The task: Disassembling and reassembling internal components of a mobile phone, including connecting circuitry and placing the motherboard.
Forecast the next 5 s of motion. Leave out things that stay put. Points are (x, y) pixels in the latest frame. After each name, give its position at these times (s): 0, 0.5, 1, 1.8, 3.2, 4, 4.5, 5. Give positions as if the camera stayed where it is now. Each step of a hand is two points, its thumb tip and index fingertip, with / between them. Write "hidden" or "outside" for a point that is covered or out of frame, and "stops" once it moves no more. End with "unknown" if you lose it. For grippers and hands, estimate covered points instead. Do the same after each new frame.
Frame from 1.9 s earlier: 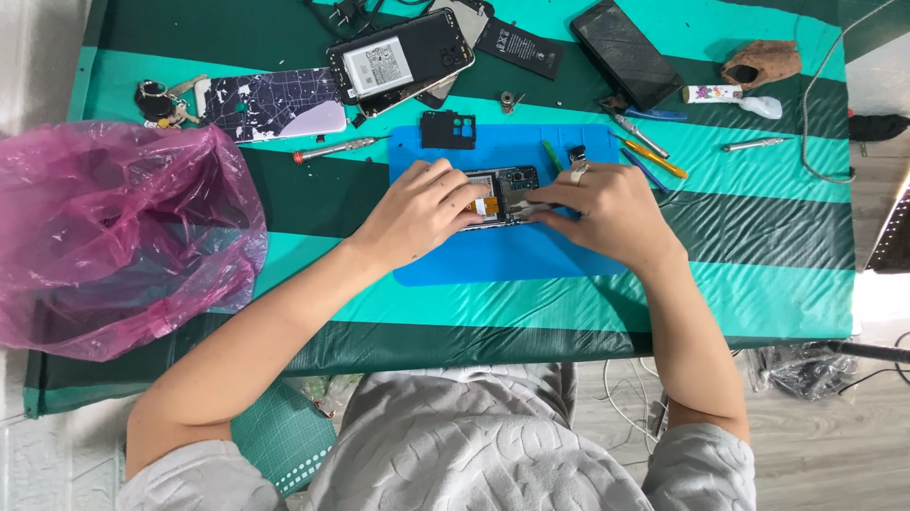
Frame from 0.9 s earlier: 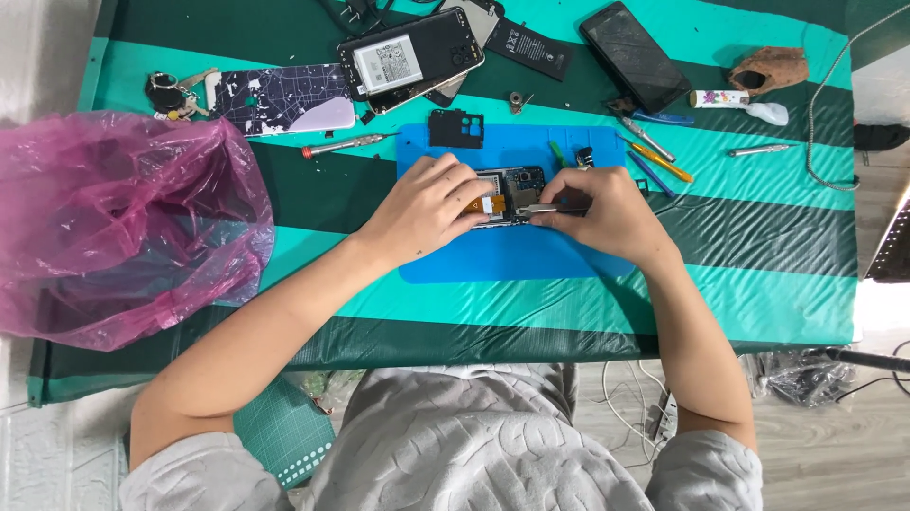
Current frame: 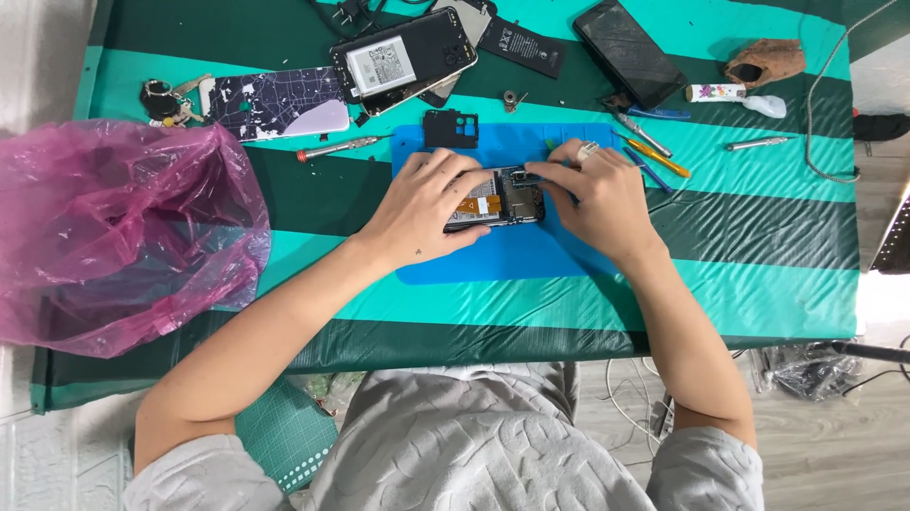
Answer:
phone battery with white label: (473, 196) (473, 196) (473, 196) (473, 196) (473, 196) (473, 196) (473, 196) (498, 202)
metal tweezers: (537, 175) (544, 174) (550, 168) (560, 158) (549, 199) (547, 201) (541, 208) (539, 208)
left hand: (487, 228)/(489, 181) (486, 227)/(487, 180) (485, 227)/(487, 180) (495, 227)/(493, 180) (506, 180)/(498, 184) (499, 176)/(503, 175) (499, 179)/(500, 178) (513, 157)/(508, 173)
right hand: (542, 173)/(530, 167) (542, 173)/(520, 181) (546, 173)/(519, 179) (572, 167)/(559, 156) (528, 221)/(543, 198) (528, 223)/(533, 188) (531, 219)/(516, 195) (531, 218)/(517, 195)

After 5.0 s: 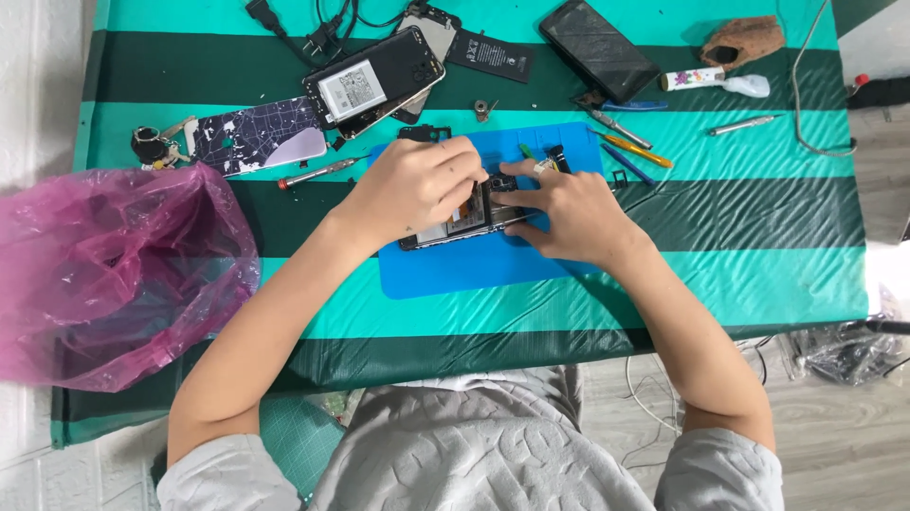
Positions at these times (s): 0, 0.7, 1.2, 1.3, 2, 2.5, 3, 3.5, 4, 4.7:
phone battery with white label: (458, 216) (445, 208) (495, 188) (518, 171) (528, 177) (503, 138) (565, 95) (668, 64) (748, 94) (700, 189)
metal tweezers: (518, 214) (512, 208) (545, 187) (550, 184) (603, 150) (590, 152) (659, 105) (765, 72) (835, 75) (743, 136)
left hand: (476, 169)/(473, 185) (470, 174)/(465, 176) (482, 196)/(482, 183) (482, 194)/(483, 178) (514, 237)/(507, 171) (483, 180)/(461, 132) (482, 175)/(483, 138) (490, 177)/(482, 169) (494, 181)/(480, 171) (486, 186)/(482, 165)
right hand: (510, 225)/(495, 203) (479, 229)/(493, 198) (500, 211)/(532, 187) (520, 192)/(555, 172) (533, 198)/(568, 182) (548, 154)/(556, 147) (607, 111)/(600, 125) (710, 75)/(709, 89) (813, 70)/(802, 88) (720, 153)/(735, 174)

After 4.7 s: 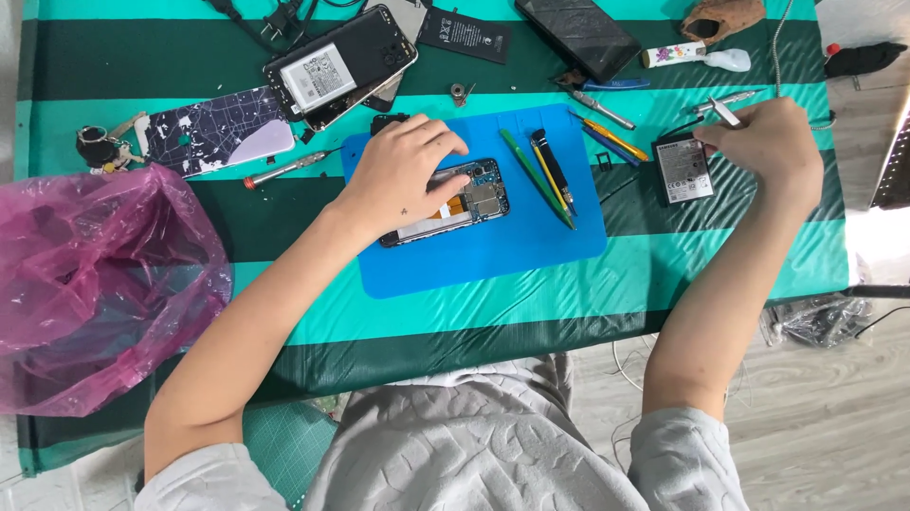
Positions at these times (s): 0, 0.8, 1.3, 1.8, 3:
metal tweezers: (725, 114) (622, 85) (558, 145) (550, 148) (525, 198)
orange flex ribbon cable: (449, 209) (449, 209) (447, 210) (439, 210) (378, 199)
left hand: (468, 177)/(462, 155) (455, 243)/(461, 155) (463, 226)/(459, 198) (450, 226)/(448, 207) (402, 222)/(404, 215)
right hand: (703, 131)/(718, 153) (609, 93)/(624, 79) (547, 150)/(545, 137) (546, 152)/(543, 140) (497, 223)/(484, 155)

